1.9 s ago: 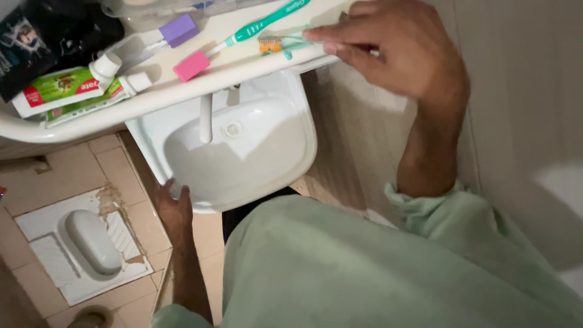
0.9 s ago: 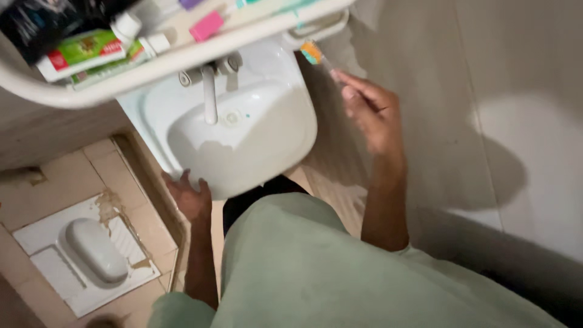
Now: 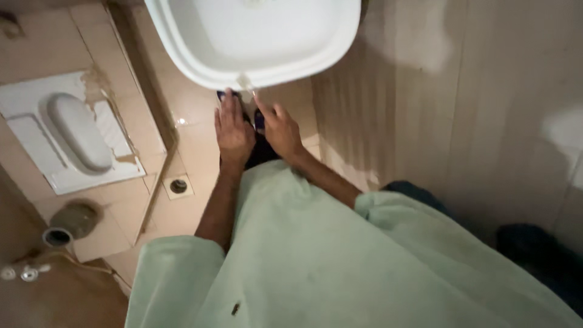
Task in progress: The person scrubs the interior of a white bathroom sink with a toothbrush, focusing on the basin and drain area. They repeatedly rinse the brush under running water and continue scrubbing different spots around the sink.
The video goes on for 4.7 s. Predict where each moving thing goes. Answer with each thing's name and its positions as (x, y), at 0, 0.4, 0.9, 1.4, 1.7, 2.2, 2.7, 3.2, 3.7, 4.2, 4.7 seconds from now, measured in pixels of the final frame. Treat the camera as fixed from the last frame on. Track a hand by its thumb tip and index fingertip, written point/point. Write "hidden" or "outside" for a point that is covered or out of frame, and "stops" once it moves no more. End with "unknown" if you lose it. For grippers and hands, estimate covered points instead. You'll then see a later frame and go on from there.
clear toothbrush with orange head: (255, 97) (254, 98) (253, 97) (247, 98) (263, 94) (254, 94) (280, 92) (266, 89) (263, 96) (274, 90) (305, 18)
left hand: (244, 121)/(233, 96) (240, 133)/(220, 111) (241, 118)/(222, 89) (243, 117)/(223, 83) (249, 120)/(222, 83) (249, 120)/(223, 81) (243, 114)/(210, 81) (247, 118)/(209, 80) (250, 121)/(222, 84) (273, 118)/(252, 78) (264, 113)/(253, 78)
right hand: (266, 114)/(258, 93) (264, 120)/(254, 105) (260, 111)/(252, 90) (257, 111)/(252, 95) (267, 113)/(262, 92) (262, 110)/(259, 91) (285, 112)/(282, 90) (270, 107)/(268, 86) (271, 118)/(265, 96) (283, 114)/(279, 96) (308, 29)/(311, 13)

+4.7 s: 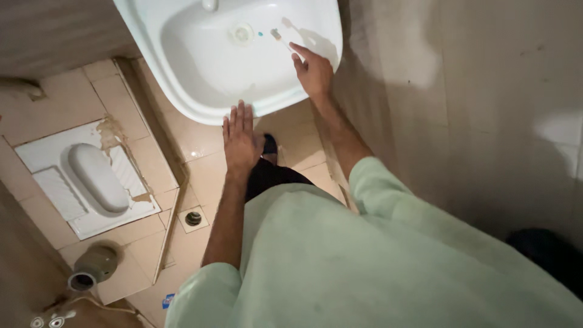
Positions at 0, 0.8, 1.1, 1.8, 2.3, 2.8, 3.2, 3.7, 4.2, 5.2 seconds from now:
clear toothbrush with orange head: (289, 46) (276, 42) (279, 55) (264, 65) (271, 89) (270, 58) (269, 49) (257, 70) (269, 84) (236, 66)
left hand: (260, 136)/(247, 105) (248, 123)/(243, 99) (247, 123)/(243, 100) (208, 120)/(184, 112) (203, 119)/(190, 113) stops
right hand: (293, 56)/(293, 41) (283, 51)/(276, 42) (280, 63)/(275, 57) (276, 74)/(267, 65) (278, 91)/(274, 92) (279, 60)/(273, 58) (279, 58)/(273, 57) (266, 74)/(260, 72) (277, 81)/(270, 82) (246, 68)/(239, 66)

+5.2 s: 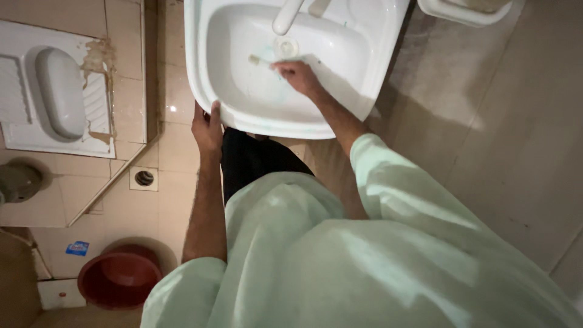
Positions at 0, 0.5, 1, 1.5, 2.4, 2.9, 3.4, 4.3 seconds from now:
clear toothbrush with orange head: (271, 65) (267, 77) (271, 83) (267, 62) (273, 65) (273, 70) (278, 77) (269, 76)
left hand: (216, 103)/(204, 91) (214, 101)/(202, 88) (213, 99)/(200, 86) (216, 102)/(204, 91) (300, 140)/(285, 132) (412, 210)/(422, 201) (368, 196)/(379, 186) (206, 64)/(177, 42)
right hand: (279, 71)/(273, 66) (278, 82)/(270, 76) (280, 88)/(274, 84) (275, 73)/(269, 66) (280, 73)/(275, 66) (286, 80)/(280, 72) (287, 85)/(282, 78) (280, 79)/(273, 74)

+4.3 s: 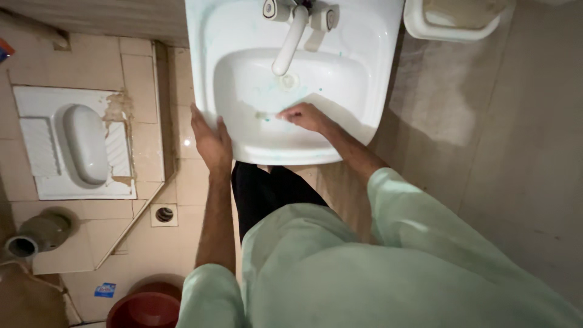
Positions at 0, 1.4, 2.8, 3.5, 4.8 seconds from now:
clear toothbrush with orange head: (277, 116) (272, 92) (270, 79) (259, 97) (255, 101)
left hand: (220, 118)/(193, 104) (209, 121)/(196, 117) (208, 122)/(197, 118) (209, 118)/(196, 115) (207, 102)/(194, 95)
right hand: (287, 116)/(280, 113) (278, 102)/(272, 95) (277, 92)/(272, 85) (269, 102)/(263, 96) (265, 102)/(258, 97)

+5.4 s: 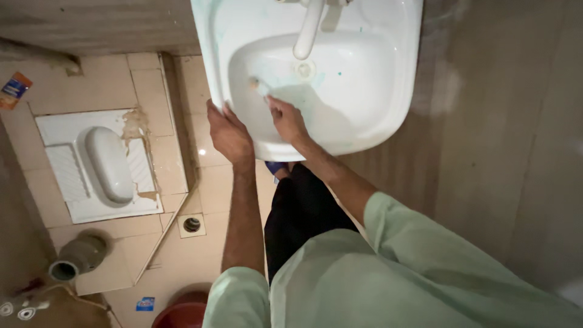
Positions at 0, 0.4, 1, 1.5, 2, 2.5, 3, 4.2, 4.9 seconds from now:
clear toothbrush with orange head: (266, 96) (271, 99) (261, 113) (265, 122) (265, 121) (269, 113) (267, 110) (264, 134) (254, 142)
left hand: (224, 104)/(207, 97) (222, 107)/(207, 99) (222, 107)/(207, 100) (223, 106)/(207, 99) (224, 106)/(208, 100) (224, 106)/(207, 100) (224, 107)/(208, 100) (241, 149)/(231, 141) (251, 148)/(233, 137)
right hand: (270, 106)/(267, 97) (274, 107)/(270, 97) (267, 120)/(262, 112) (271, 126)/(265, 121) (269, 126)/(264, 120) (276, 126)/(268, 113) (273, 113)/(269, 114) (264, 132)/(254, 123) (255, 143)/(252, 134)

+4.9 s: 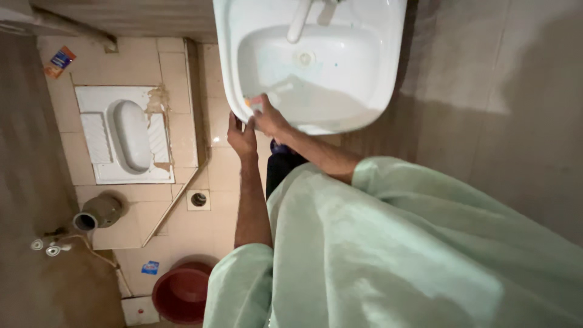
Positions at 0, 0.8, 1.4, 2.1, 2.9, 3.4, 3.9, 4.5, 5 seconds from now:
clear toothbrush with orange head: (257, 112) (258, 108) (254, 91) (256, 96) (257, 89) (257, 95) (264, 111) (256, 48) (248, 48)
left hand: (253, 118)/(238, 107) (250, 115)/(235, 101) (249, 114)/(235, 101) (247, 106)/(236, 98) (241, 101)/(232, 92) (238, 82)/(231, 81) (250, 126)/(235, 109) (239, 103)/(231, 92) (231, 86)/(223, 76)
right hand: (257, 113)/(255, 105) (256, 104)/(255, 94) (252, 86)/(253, 76) (254, 93)/(254, 81) (257, 89)/(256, 81) (258, 101)/(253, 85) (268, 116)/(253, 108) (259, 65)/(249, 46) (251, 55)/(243, 37)

